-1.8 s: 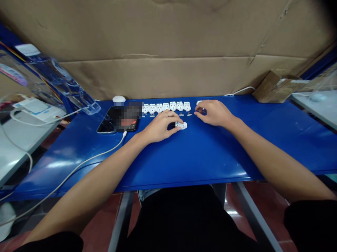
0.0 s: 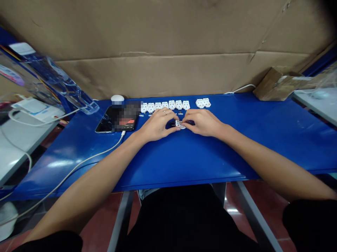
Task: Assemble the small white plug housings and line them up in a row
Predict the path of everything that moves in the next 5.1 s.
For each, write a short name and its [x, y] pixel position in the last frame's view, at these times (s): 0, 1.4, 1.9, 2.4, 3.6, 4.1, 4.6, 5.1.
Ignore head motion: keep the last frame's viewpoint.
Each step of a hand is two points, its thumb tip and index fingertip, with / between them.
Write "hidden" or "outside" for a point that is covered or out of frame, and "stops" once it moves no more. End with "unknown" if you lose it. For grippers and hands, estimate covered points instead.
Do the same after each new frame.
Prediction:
white plug housing: [180, 125] [181, 123] [181, 123] [181, 123] [182, 125] [192, 98] [193, 104] [193, 104]
small screwdriver: hidden [205, 110] [209, 110] [205, 110] hidden [202, 92] hidden hidden
small metal pin: [181, 123] [197, 113] [197, 114] [195, 113] hidden [195, 113] stops
left hand: [180, 128]/[178, 123] [177, 125]/[180, 121] [177, 126]/[179, 120] [177, 126]/[179, 121] [175, 122]/[177, 115] [176, 119]/[179, 117] stops
right hand: [182, 124]/[182, 126] [201, 113]/[200, 114] [202, 114]/[200, 116] [200, 111]/[198, 113] [185, 121]/[177, 121] [192, 97]/[190, 98] [194, 101]/[192, 102] [201, 102]/[197, 102]

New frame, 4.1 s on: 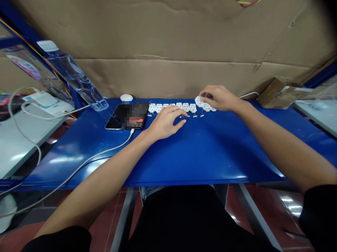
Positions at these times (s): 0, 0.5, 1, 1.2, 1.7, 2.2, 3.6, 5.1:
white plug housing: [206, 107] [206, 107] [206, 107] [207, 105] [194, 131] [190, 128] stops
small screwdriver: [210, 96] hidden hidden hidden [195, 119] [202, 112] [198, 109] [198, 110]
left hand: [184, 120]/[186, 118] [184, 120]/[186, 119] [184, 120]/[186, 119] [184, 120]/[186, 119] [187, 127]/[190, 121] [188, 130]/[190, 125] stops
right hand: [199, 100]/[197, 101] [200, 104]/[197, 105] [207, 106]/[203, 106] [209, 102]/[205, 102] [200, 124]/[191, 123] [204, 107]/[202, 100] [195, 110]/[195, 102] [198, 111]/[192, 101]

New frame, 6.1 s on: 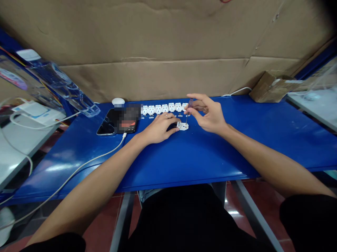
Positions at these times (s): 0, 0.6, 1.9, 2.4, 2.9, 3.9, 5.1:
small screwdriver: [189, 109] [189, 109] [190, 108] [197, 105] [194, 120] hidden hidden
right hand: [187, 109]/[185, 96] [188, 110]/[185, 94] [187, 110]/[186, 94] [192, 109]/[186, 103] [187, 124]/[191, 127] [186, 122]/[185, 126] [189, 124]/[184, 126]

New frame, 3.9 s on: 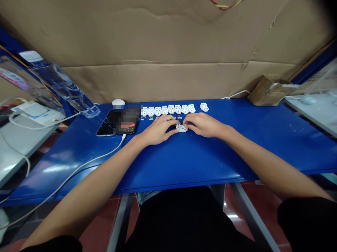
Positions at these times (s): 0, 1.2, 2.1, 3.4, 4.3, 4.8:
right hand: [186, 124]/[184, 128] [188, 126]/[183, 128] [203, 114]/[199, 116] [188, 116]/[191, 109] [186, 116]/[182, 100] [188, 111]/[184, 102]

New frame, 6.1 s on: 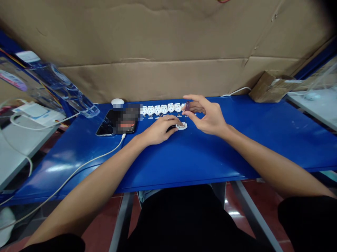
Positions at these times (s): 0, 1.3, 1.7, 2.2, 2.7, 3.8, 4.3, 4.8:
small screwdriver: [187, 111] [187, 111] [186, 111] [186, 112] [187, 111] [190, 124] stops
right hand: [185, 115]/[181, 98] [185, 114]/[178, 98] [184, 115]/[181, 97] [184, 116]/[179, 102] [187, 115]/[178, 100] [185, 125]/[187, 128] stops

